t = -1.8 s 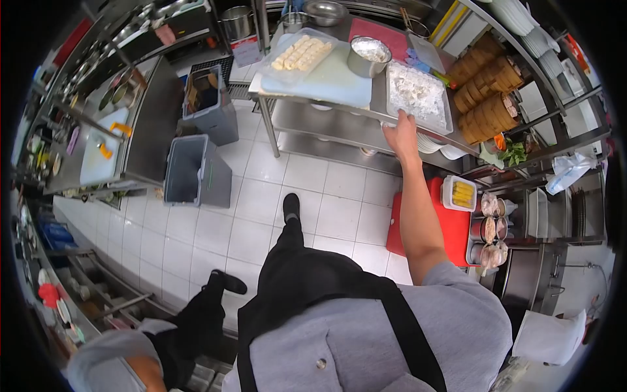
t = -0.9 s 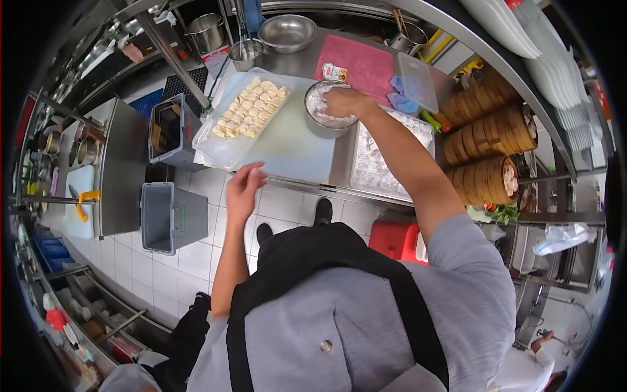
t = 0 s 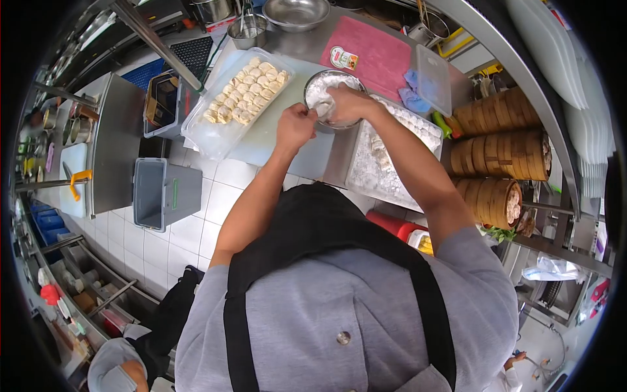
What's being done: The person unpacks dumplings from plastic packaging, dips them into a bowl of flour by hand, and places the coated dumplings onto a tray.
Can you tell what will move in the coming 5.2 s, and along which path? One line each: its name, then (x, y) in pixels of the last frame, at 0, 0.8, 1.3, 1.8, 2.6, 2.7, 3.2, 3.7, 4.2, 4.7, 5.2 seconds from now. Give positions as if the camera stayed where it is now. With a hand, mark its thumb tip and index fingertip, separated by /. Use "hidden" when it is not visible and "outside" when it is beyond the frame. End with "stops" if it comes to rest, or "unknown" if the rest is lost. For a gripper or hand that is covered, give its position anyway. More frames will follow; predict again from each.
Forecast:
left hand: (315, 110)/(312, 118) (316, 110)/(312, 116) (318, 109)/(313, 116) (316, 109)/(313, 115) (318, 109)/(313, 118) (318, 110)/(314, 116) (312, 108)/(308, 115) (311, 109)/(309, 116) (354, 164)/(348, 166) stops
right hand: (333, 112)/(329, 88) (339, 101)/(333, 81) (393, 111)/(397, 95) (415, 136)/(418, 123) (397, 117)/(397, 96) (406, 125)/(406, 106) (429, 163)/(430, 153) (418, 197)/(414, 184) (419, 195)/(418, 185) (399, 199)/(397, 195) (418, 192)/(420, 190)

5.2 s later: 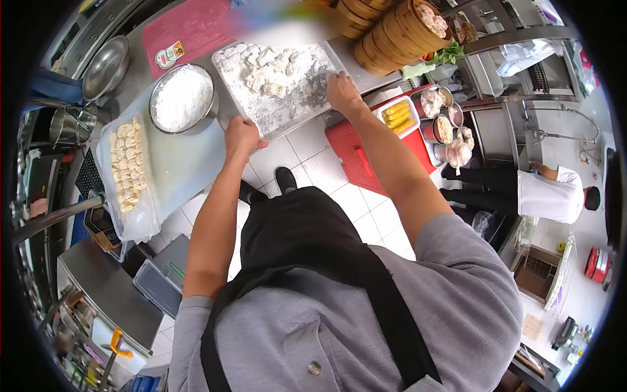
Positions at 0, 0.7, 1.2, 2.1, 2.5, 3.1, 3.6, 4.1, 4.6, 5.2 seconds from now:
tray of flour-coated dumplings: (280, 81) (287, 77) (284, 77) (278, 77) (280, 79) (280, 79) (278, 78) (281, 98) stops
clump of flour scraps: hidden hidden hidden hidden hidden (263, 129) (267, 120) (241, 154) (160, 319) hidden
left hand: (250, 118)/(251, 124) (249, 117)/(249, 122) (250, 118)/(252, 124) (248, 118)/(249, 123) (251, 116)/(251, 123) (247, 113)/(250, 118) (242, 122)/(246, 132) (216, 176)/(238, 161) (198, 334)/(192, 318) (189, 276)/(193, 264)
right hand: (331, 84)/(333, 81) (308, 102)/(299, 95) (282, 119)/(286, 112) (253, 102)/(244, 94) (280, 118)/(264, 116) (267, 128)/(265, 125) (264, 110)/(262, 116) (230, 146)/(230, 152) (152, 306)/(155, 300) (172, 267)/(169, 264)

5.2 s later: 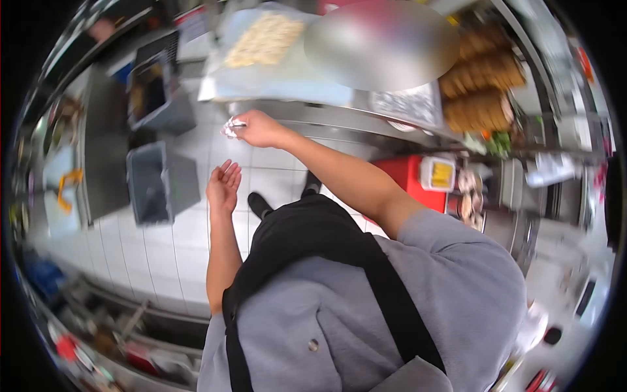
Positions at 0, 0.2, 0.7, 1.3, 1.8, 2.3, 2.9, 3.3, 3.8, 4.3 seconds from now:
tray of flour-coated dumplings: (407, 100) (407, 100) (412, 85) (412, 84) (411, 85) (413, 85) (413, 85) (411, 82) stops
left hand: (219, 165)/(231, 159) (283, 129)/(292, 131) (379, 87)/(370, 83) (379, 87)/(376, 88) (380, 86)/(376, 86) (396, 107)/(397, 94) (392, 95)/(399, 89) (371, 85)/(364, 81) (361, 87)/(357, 90) (373, 100)/(368, 103)
right hand: (236, 129)/(231, 127) (356, 108)/(350, 103) (421, 90)/(426, 84) (406, 98)/(404, 90) (402, 101)/(395, 88) (415, 108)/(406, 99) (413, 113)/(408, 106) (392, 102)/(390, 101) (377, 90)/(369, 82) (388, 105)/(382, 99)

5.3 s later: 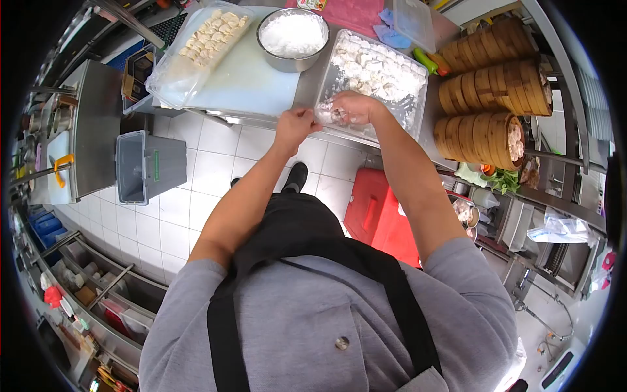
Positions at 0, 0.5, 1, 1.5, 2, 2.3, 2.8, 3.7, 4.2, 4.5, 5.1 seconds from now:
clump of flour scraps: (327, 113) (330, 114) (252, 127) (102, 195) hidden hidden hidden hidden hidden hidden hidden
left hand: (314, 110)/(316, 114) (310, 115)/(320, 117) (236, 128)/(255, 123) (120, 226)/(127, 213) (116, 217)/(121, 206) (156, 166)/(166, 158) (286, 114)/(290, 114) (152, 61)/(148, 78) (152, 88)/(157, 85) (144, 78)/(160, 80) (155, 61)/(184, 45)
right hand: (330, 109)/(328, 109) (334, 107)/(329, 107) (251, 113)/(247, 116) (98, 176)/(103, 169) (103, 184)/(97, 170) (174, 124)/(172, 112) (381, 119)/(386, 110) (209, 41)/(204, 37) (160, 68)/(167, 65) (162, 63)/(167, 60) (173, 66)/(175, 63)

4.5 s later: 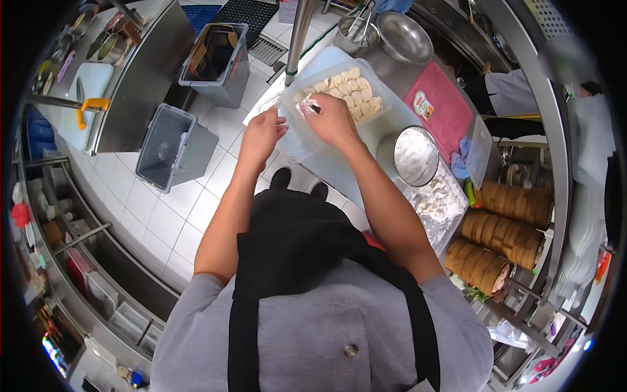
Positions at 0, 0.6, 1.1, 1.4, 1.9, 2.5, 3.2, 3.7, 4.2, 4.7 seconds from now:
thin plastic packaging sheet: (297, 133) (307, 137) (310, 136) (304, 138) (314, 128) (316, 125) (330, 133) (330, 133) (330, 133) (314, 139)
bunch of raw dumplings: hidden (304, 106) (319, 101) (322, 97) (337, 94) (364, 93) (415, 136) (434, 162) (424, 160) (413, 157)
left hand: (271, 106)/(279, 112) (282, 85)/(317, 89) (287, 80)/(327, 87) (299, 87)/(321, 85) (318, 106)/(315, 84) (313, 102)/(311, 86) (413, 129)/(414, 127) (428, 147)/(427, 146) (384, 140)/(385, 120) (312, 110)/(306, 116)
right hand: (303, 108)/(306, 105) (323, 130)/(324, 127) (320, 111)/(327, 89) (321, 102)/(329, 79) (335, 94)/(343, 80) (365, 90)/(363, 81) (429, 135)/(425, 122) (451, 166)/(445, 153) (421, 146)/(422, 134) (330, 133)/(322, 125)

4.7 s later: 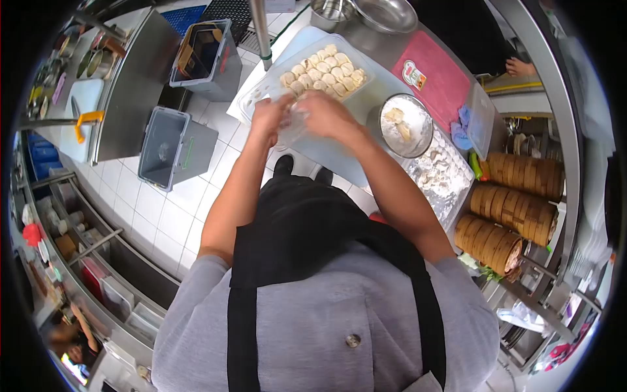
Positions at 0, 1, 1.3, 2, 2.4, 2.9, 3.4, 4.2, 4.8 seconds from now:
thin plastic packaging sheet: (291, 118) (288, 109) (288, 108) (295, 106) (302, 110) (307, 107) (315, 109) (309, 109) (310, 105)
raw dumpling: hidden (297, 91) (296, 91) (408, 105) (402, 110) stops
left hand: (288, 90)/(286, 98) (268, 91)/(285, 83) (269, 89)/(288, 79) (298, 100)/(301, 104) (290, 95)/(303, 88) (310, 97)/(318, 87) (315, 104)/(321, 87) (309, 79)/(318, 77) (310, 80)/(320, 76)
right hand: (309, 110)/(300, 103) (306, 92)/(302, 82) (303, 94)/(299, 80) (404, 99)/(411, 93) (324, 94)/(326, 83) (349, 83)/(353, 73) (333, 92)/(331, 84) (329, 104)/(328, 87) (329, 103)/(334, 87)

